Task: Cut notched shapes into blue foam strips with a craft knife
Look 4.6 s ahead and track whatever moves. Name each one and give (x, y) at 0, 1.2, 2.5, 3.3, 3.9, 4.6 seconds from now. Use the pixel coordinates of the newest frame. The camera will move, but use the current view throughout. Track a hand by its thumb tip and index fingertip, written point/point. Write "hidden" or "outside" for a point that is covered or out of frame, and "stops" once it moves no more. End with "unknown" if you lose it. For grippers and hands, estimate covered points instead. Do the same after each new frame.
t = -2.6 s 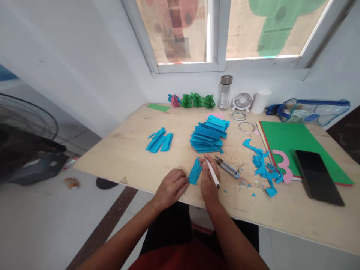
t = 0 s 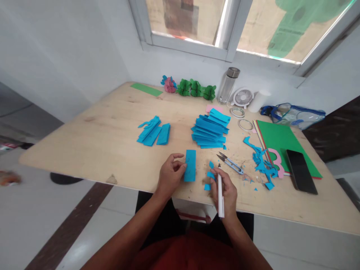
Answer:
white pen: (220, 193) (216, 194) (220, 192) (219, 186) (223, 193) (201, 182)
blue rectangular strip: (190, 166) (167, 134) stops
notched blue template: (210, 175) (208, 176) (211, 175) (208, 171) (211, 176) (193, 171)
blue rectangular strip: hidden hidden (197, 145) (198, 169) (193, 169) (193, 171)
left hand: (187, 165)/(184, 158) (204, 135)/(203, 140) (194, 147)/(197, 149) (195, 161)/(200, 158) (192, 165)/(186, 165) (186, 173)/(193, 166)
right hand: (212, 179)/(212, 171) (211, 179)/(209, 172) (213, 179)/(213, 170) (210, 174)/(211, 166) (213, 179)/(214, 171) (196, 170)/(194, 163)

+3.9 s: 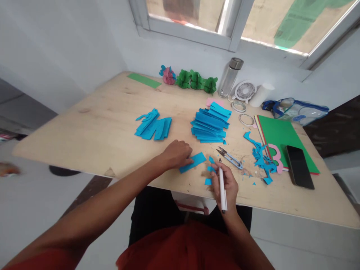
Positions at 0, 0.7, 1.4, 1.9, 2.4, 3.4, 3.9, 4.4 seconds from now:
white pen: (222, 187) (201, 176) (206, 184) (206, 184) (205, 182) (200, 182) stops
notched blue template: (210, 170) (193, 165) (196, 168) stops
left hand: (192, 159)/(185, 159) (186, 167)/(193, 160) (185, 179)/(196, 168) (188, 178)/(195, 168) (188, 177)/(194, 170) (187, 174)/(194, 167) stops
right hand: (213, 174)/(214, 165) (196, 164)/(194, 157) (201, 171)/(195, 163) (200, 172)/(193, 165) (199, 174)/(194, 163) (198, 176)/(191, 162) stops

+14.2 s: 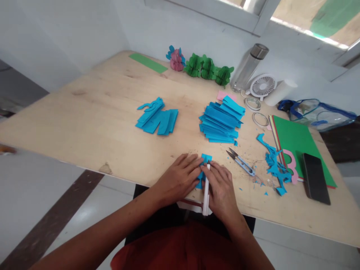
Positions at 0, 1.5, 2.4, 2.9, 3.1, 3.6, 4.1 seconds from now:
left hand: (198, 179)/(202, 172) (198, 179)/(204, 166) (194, 182)/(201, 170) (192, 188)/(201, 178) (193, 188)/(201, 179) (190, 196)/(197, 184) (194, 183)/(201, 174)

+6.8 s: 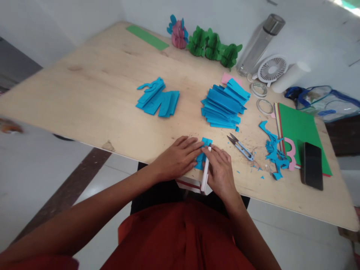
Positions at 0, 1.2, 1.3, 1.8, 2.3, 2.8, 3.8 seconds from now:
white pen: (206, 170) (205, 170) (206, 170) (206, 169) (206, 169) (205, 169) (233, 154)
right hand: (208, 165)/(201, 151) (209, 164)/(200, 151) (208, 165)/(200, 151) (208, 165)/(200, 151) (208, 164)/(201, 150) (208, 165)/(200, 150) (219, 146)/(216, 139)

